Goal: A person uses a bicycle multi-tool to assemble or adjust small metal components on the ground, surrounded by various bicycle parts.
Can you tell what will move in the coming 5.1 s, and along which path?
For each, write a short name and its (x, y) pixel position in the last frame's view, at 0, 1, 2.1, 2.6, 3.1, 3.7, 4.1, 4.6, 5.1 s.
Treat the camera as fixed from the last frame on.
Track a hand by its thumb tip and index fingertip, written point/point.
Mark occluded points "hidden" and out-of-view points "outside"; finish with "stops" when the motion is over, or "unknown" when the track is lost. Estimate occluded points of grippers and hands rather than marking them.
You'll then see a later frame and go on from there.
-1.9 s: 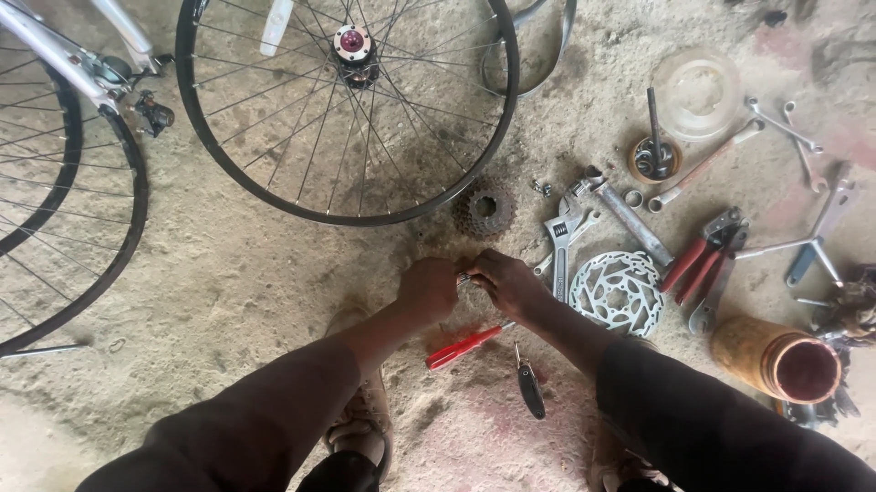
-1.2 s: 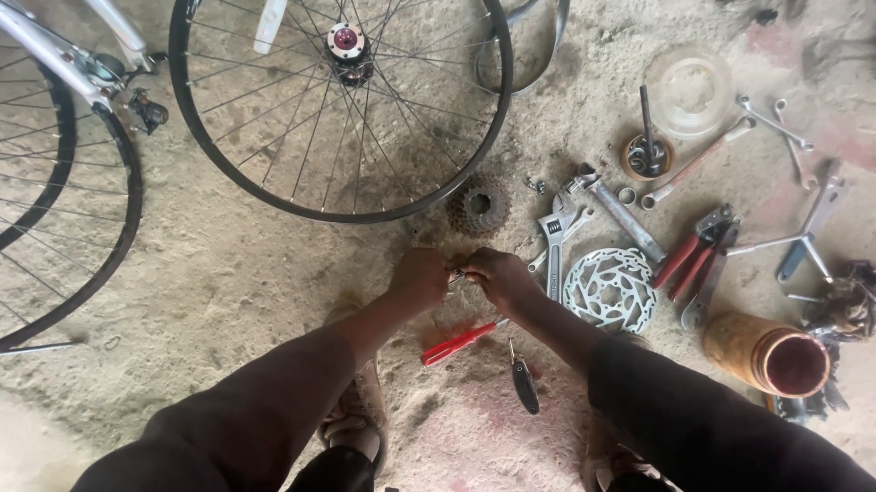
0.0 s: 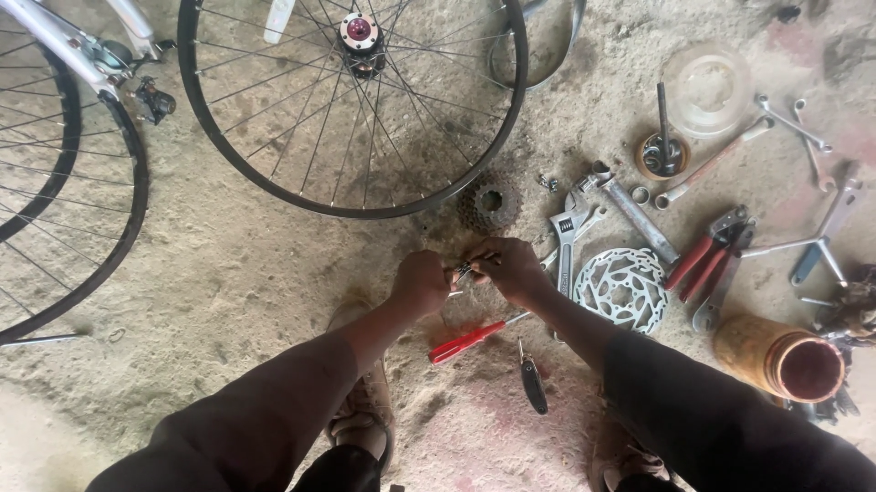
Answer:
folding metal bicycle multi-tool: (458, 272) (459, 279) (459, 279) (460, 280) (459, 278) (464, 275) (462, 272) (465, 269) (480, 245)
left hand: (455, 274)/(439, 288) (446, 278)/(441, 302) (455, 284)/(447, 298) (459, 280)/(451, 293) (458, 283)/(445, 294) (465, 280)/(450, 286) (456, 279)/(444, 288) (454, 278)/(447, 282) (470, 260)/(469, 258)
right hand: (474, 265)/(469, 257) (472, 284)/(472, 276) (464, 285)/(468, 269) (471, 284)/(473, 269) (476, 279)/(476, 269) (467, 281)/(461, 262) (472, 282)/(469, 257) (482, 268)/(477, 253) (502, 262)/(490, 237)

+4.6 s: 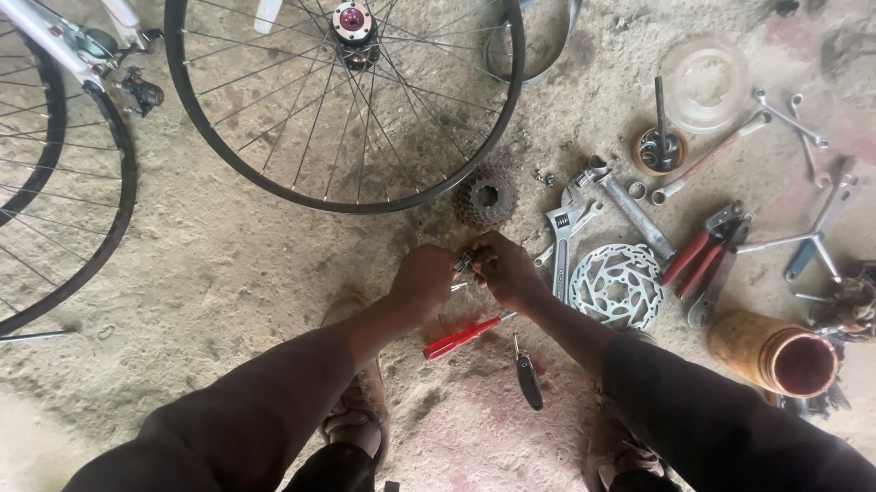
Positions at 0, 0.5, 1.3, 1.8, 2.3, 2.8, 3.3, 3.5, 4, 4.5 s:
folding metal bicycle multi-tool: (461, 264) (477, 240) (515, 198) (523, 229) (511, 233) (517, 233) (517, 227) (516, 230) (515, 232) (523, 224)
left hand: (450, 273)/(443, 277) (467, 255)/(465, 253) (502, 210)/(496, 221) (505, 234)/(507, 237) (498, 249)/(505, 251) (504, 247)/(507, 255) (507, 247)/(505, 254) (506, 250)/(499, 254) (510, 249)/(502, 255) (511, 261)/(503, 261)
right hand: (479, 263)/(473, 248) (499, 257)/(486, 232) (543, 241)/(537, 192) (564, 246)/(548, 213) (548, 249)/(534, 196) (549, 249)/(561, 236) (550, 244)/(560, 230) (547, 245)/(551, 242) (529, 251)/(524, 238) (561, 255)/(558, 232)

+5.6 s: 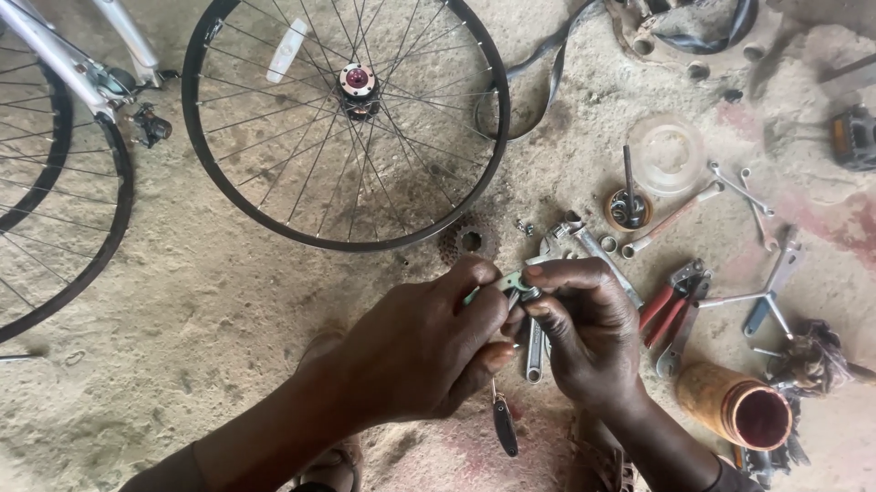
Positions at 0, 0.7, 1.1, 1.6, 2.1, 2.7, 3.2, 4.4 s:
left hand: (504, 347)/(490, 325) (523, 360)/(499, 342) (502, 344)/(486, 337) (511, 351)/(515, 338) (529, 349)/(501, 348) (509, 360)/(510, 349) (504, 348)/(500, 344) (517, 358)/(506, 353)
right hand: (534, 305)/(535, 282) (554, 308)/(556, 296) (542, 304)/(540, 287) (541, 298)/(539, 287) (537, 293)/(528, 289) (544, 299)/(543, 290) (535, 299)/(528, 276) (548, 302)/(538, 278)

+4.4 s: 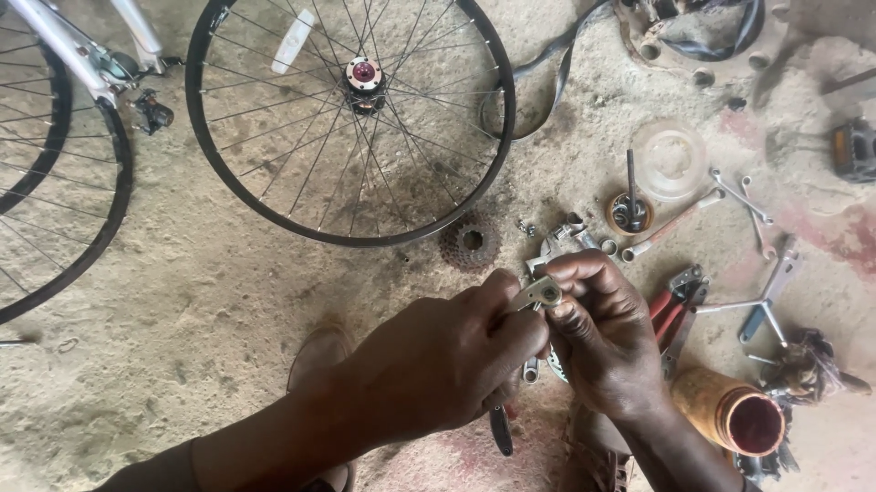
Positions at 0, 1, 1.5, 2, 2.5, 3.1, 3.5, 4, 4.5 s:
folding metal bicycle multi-tool: (523, 298) (521, 303) (524, 306) (523, 306) (522, 300) (520, 288) (514, 302) (506, 313) (510, 316)
left hand: (525, 357)/(514, 351) (518, 347)/(526, 340) (523, 355)/(500, 358) (509, 348)/(507, 345) (513, 351)/(516, 342) (509, 326)/(511, 324) (506, 349)/(511, 330) (499, 356)/(507, 337) (513, 355)/(516, 338)
right hand: (558, 302)/(547, 278) (550, 305)/(550, 291) (552, 301)/(558, 285) (547, 301)/(541, 281) (551, 302)/(539, 257) (551, 293)/(530, 261) (561, 300)/(544, 280) (560, 304)/(543, 287) (558, 306)/(547, 289)

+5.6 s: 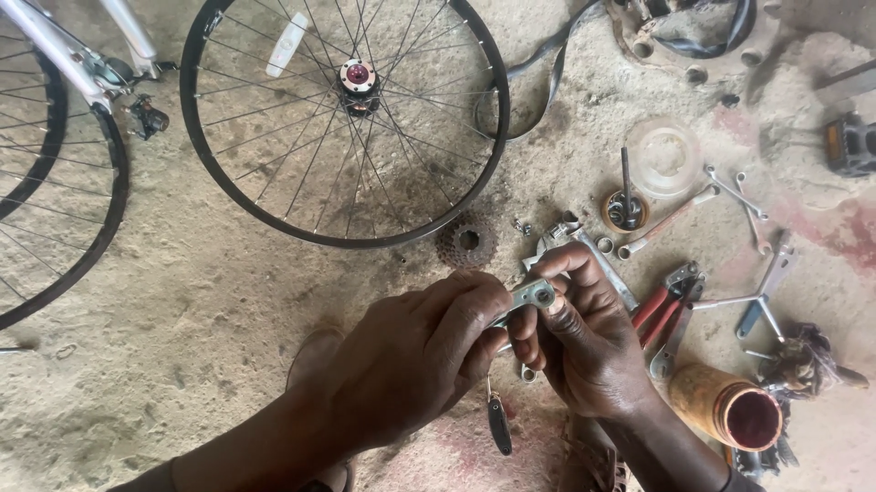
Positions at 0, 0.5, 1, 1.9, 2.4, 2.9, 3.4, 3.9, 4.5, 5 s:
folding metal bicycle multi-tool: (509, 303) (485, 297) (485, 287) (490, 288) (484, 288) (474, 277) (473, 277) (509, 228) (524, 217) (550, 196)
left hand: (500, 338)/(503, 300) (495, 343)/(492, 281) (481, 325)/(477, 289) (485, 323)/(488, 269) (490, 323)/(498, 272) (475, 301)/(482, 286) (465, 316)/(466, 290) (450, 230)/(426, 215) (472, 244)/(492, 250) (429, 248)/(468, 265)
right hand: (545, 295)/(540, 278) (531, 293)/(513, 265) (530, 286)/(518, 265) (541, 285)/(525, 261) (534, 287)/(517, 262) (527, 286)/(507, 249) (515, 277)/(502, 259) (551, 241)/(555, 212) (568, 231)/(560, 215) (594, 217)/(587, 201)

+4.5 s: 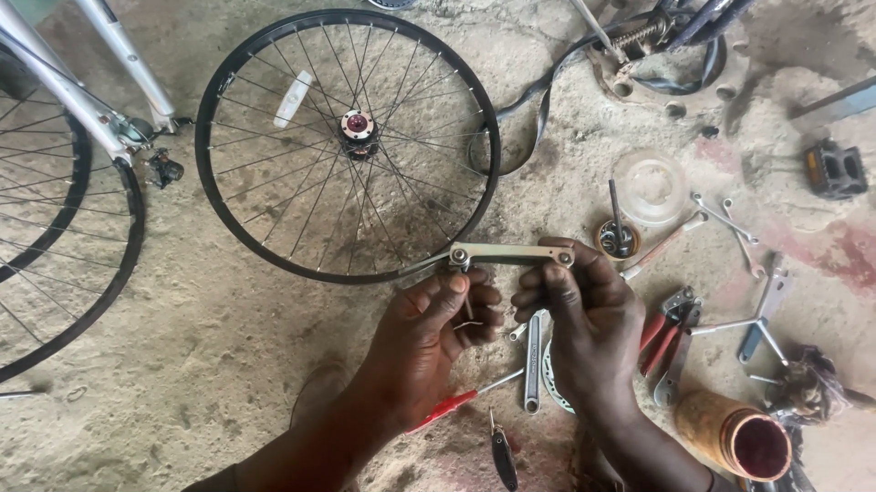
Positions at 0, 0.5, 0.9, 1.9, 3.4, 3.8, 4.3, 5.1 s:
folding metal bicycle multi-tool: (511, 256) (534, 236) (511, 258) (501, 272) (488, 288) (482, 290) stops
left hand: (464, 281)/(483, 286) (424, 286)/(462, 300) (455, 268)/(505, 259) (476, 282)/(476, 255) (468, 300)/(485, 264) (448, 305)/(474, 285) (465, 292)/(473, 305) (477, 305)/(476, 288)
right hand: (551, 268)/(544, 252) (574, 254)/(567, 239) (547, 283)/(561, 256) (542, 276)/(532, 286) (518, 296)/(512, 258) (512, 302)/(499, 276) (507, 300)/(494, 277) (505, 301)/(495, 288)

